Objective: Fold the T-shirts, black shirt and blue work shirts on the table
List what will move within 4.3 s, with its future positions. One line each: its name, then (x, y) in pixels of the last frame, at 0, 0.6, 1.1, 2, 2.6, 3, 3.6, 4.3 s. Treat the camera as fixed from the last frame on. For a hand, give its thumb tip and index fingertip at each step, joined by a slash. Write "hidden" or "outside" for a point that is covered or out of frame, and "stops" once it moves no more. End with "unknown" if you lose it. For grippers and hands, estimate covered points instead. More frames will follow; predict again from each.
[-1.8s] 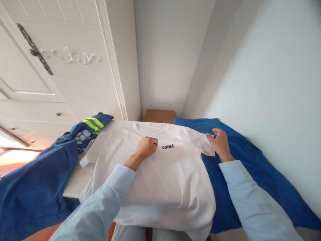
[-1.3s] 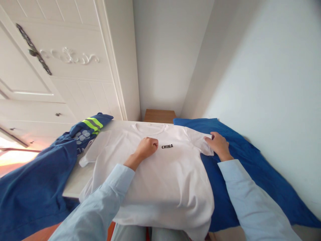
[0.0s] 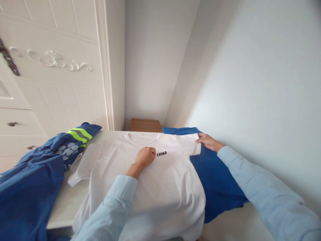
white T-shirt with CHINA print: (145, 182) (145, 181) (145, 182) (145, 183) (153, 179) (150, 182) stops
left hand: (151, 155)/(154, 159) (150, 155)/(154, 158) (150, 154)/(154, 158) (150, 155)/(154, 158) (143, 155)/(148, 156) (98, 155)/(102, 149) (85, 135)/(83, 138) (128, 154)/(128, 148)
right hand: (195, 143)/(195, 138) (194, 149)/(196, 148) (183, 140)/(181, 137) (165, 149)/(163, 140) (163, 149)/(162, 145) stops

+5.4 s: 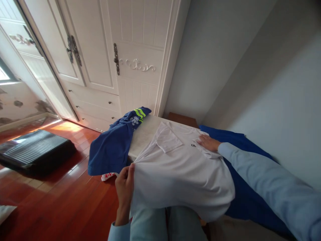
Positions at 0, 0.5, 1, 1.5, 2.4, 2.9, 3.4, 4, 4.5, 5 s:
white T-shirt with CHINA print: (178, 167) (184, 167) (181, 166) (185, 165) (177, 158) (182, 167) (180, 174) (190, 195) (207, 178) (185, 141)
left hand: (133, 165)/(135, 170) (162, 150)/(162, 145) (176, 158)/(180, 156) (176, 160)/(178, 157) unknown

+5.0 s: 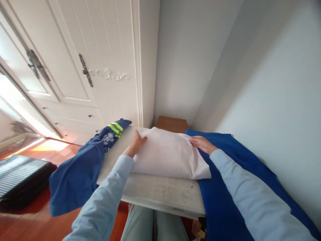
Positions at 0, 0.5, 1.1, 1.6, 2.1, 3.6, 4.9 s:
white T-shirt with CHINA print: (168, 154) (165, 155) (163, 156) (160, 164) (161, 159) (153, 163) (154, 173)
left hand: (146, 135)/(142, 129) (150, 154)/(146, 144) (140, 161)/(141, 151) (156, 155)/(155, 144) (152, 150)/(151, 142) (193, 200)/(189, 179) (188, 216)/(196, 211)
right hand: (190, 136)/(191, 137) (192, 163)/(191, 151) (203, 173)/(198, 167) (164, 162)/(163, 151) (173, 161)/(172, 150) (178, 181)/(172, 173) (202, 166)/(192, 176)

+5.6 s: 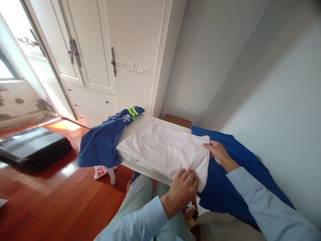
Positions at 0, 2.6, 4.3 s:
white T-shirt with CHINA print: (166, 149) (163, 144) (209, 139)
left hand: (197, 184)/(199, 177) (150, 141)/(144, 144) unknown
right hand: (201, 145)/(202, 143) (171, 133)/(171, 131) (222, 133)/(223, 132)

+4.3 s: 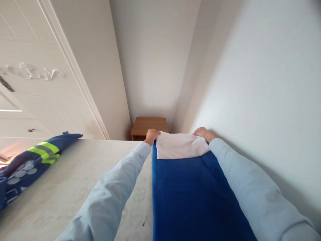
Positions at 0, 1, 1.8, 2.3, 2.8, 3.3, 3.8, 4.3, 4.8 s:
white T-shirt with CHINA print: (181, 145) (193, 180) (191, 192) (191, 187) (192, 185) (190, 190) (199, 205) stops
right hand: (193, 134)/(194, 133) (247, 214)/(237, 189) (190, 130)/(188, 127) (201, 146)/(202, 141) (200, 131)/(196, 126) (225, 180)/(229, 171) outside/(264, 232) outside/(268, 238) (209, 153)/(212, 150)

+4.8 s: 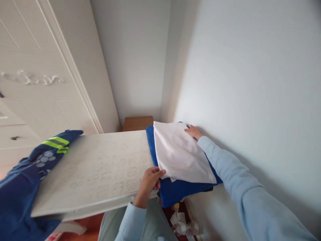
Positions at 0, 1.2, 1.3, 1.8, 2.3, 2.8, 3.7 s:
white T-shirt with CHINA print: (180, 154) (172, 158) (173, 157) (178, 155) (178, 155) (177, 156) (176, 152)
left hand: (167, 169)/(164, 173) (166, 170)/(163, 183) (163, 171)/(161, 183) (180, 183)/(178, 166) (181, 187)/(177, 168) (176, 185)/(165, 168) (163, 182)/(166, 178)
right hand: (185, 130)/(187, 129) (151, 125)/(150, 125) (151, 124)/(150, 125) (159, 132)/(157, 130) (173, 124)/(172, 124) (170, 131)/(169, 127) (181, 182)/(177, 168)

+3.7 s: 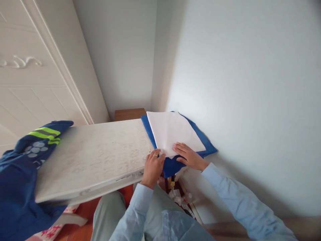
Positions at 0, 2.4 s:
left hand: (163, 158)/(165, 155) (26, 162)/(32, 161)

